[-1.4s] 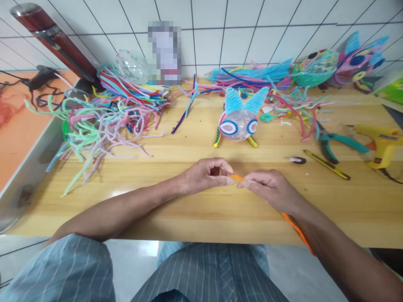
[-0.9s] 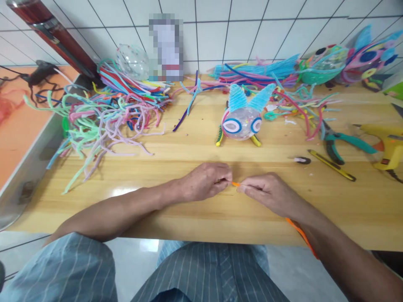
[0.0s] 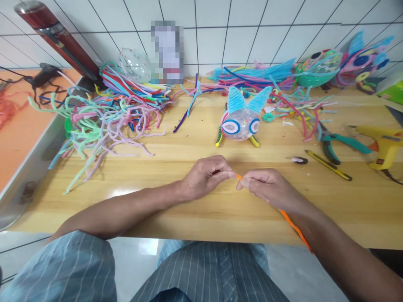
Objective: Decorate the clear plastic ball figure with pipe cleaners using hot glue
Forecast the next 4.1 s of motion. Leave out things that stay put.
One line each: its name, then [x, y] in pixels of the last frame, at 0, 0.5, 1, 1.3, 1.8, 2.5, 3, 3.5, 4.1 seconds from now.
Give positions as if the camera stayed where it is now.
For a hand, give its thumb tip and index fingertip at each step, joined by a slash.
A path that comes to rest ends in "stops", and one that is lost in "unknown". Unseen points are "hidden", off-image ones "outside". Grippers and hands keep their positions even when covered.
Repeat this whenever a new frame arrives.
orange pipe cleaner: [239, 177] [236, 178] [244, 177] [242, 179] [238, 176] [246, 176] [245, 175] [244, 175] [248, 179]
left hand: [236, 174]/[230, 179] [241, 174]/[222, 181] [235, 167]/[218, 172] [240, 179]/[234, 178] [239, 174]/[224, 184] [238, 179]/[232, 183] [235, 174]/[229, 178] [236, 170]/[221, 182] [229, 166]/[216, 175]
right hand: [240, 182]/[238, 190] [237, 182]/[235, 189] [246, 184]/[244, 192] [242, 181]/[242, 192] [239, 182]/[236, 190] [247, 182]/[242, 188] [247, 181]/[241, 186] [245, 180]/[239, 185] [253, 185]/[251, 193]

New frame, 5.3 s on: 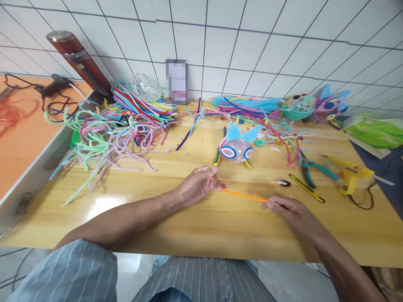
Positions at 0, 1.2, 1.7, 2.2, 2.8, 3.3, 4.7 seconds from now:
orange pipe cleaner: [255, 198] [265, 212] [234, 249] [230, 244] [232, 217] [240, 212] [281, 218]
left hand: [221, 169]/[211, 186] [223, 175]/[216, 196] [201, 209]/[191, 235] [196, 208]/[186, 238] [195, 189]/[191, 215] [195, 195]/[193, 211] [217, 187]/[206, 198]
right hand: [263, 203]/[263, 213] [273, 208]/[255, 201] [268, 231]/[272, 264] [263, 229]/[268, 261] [269, 204]/[274, 238] [286, 209]/[272, 226] unknown

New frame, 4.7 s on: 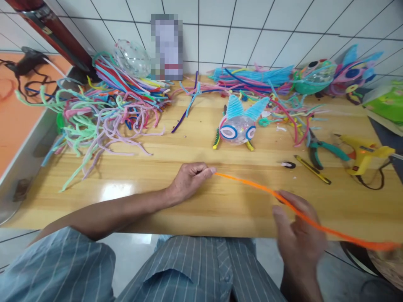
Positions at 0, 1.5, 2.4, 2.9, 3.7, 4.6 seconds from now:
orange pipe cleaner: [283, 200] [217, 177] [221, 178] [234, 169] [237, 168] [254, 174]
left hand: [215, 169]/[203, 181] [220, 184]/[214, 187] [214, 179]/[219, 182] [211, 168]/[212, 176] [213, 174]/[214, 183] [215, 172]/[217, 175]

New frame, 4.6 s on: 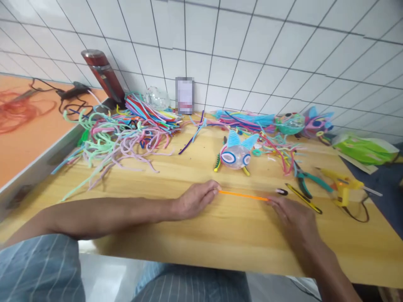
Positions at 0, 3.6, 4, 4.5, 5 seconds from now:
orange pipe cleaner: [252, 197] [247, 182] stops
yellow hot glue gun: [343, 185] [273, 177] stops
left hand: [217, 192]/[218, 195] [241, 176]/[240, 147] stops
right hand: [274, 202]/[268, 199] [266, 181]/[265, 177] [267, 177]/[262, 174] [266, 180]/[262, 176] [265, 180]/[263, 177]

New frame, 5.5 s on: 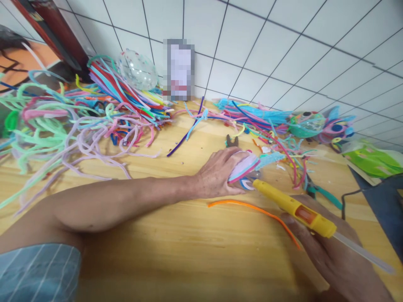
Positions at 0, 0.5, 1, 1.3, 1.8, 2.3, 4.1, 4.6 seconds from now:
yellow hot glue gun: [299, 211] [297, 210] [299, 211] [298, 212] [301, 212] [298, 212] hidden [357, 200]

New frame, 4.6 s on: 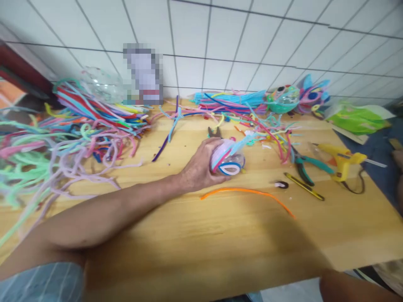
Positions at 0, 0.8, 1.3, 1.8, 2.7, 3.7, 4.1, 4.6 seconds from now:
orange pipe cleaner: [252, 191] [250, 190] [285, 168] [278, 135] [280, 135] [236, 161] stops
left hand: [227, 177]/[223, 141] [229, 177]/[225, 142] [228, 176]/[228, 142] [229, 175]/[226, 143] [226, 175]/[228, 144] [222, 172]/[227, 146] stops

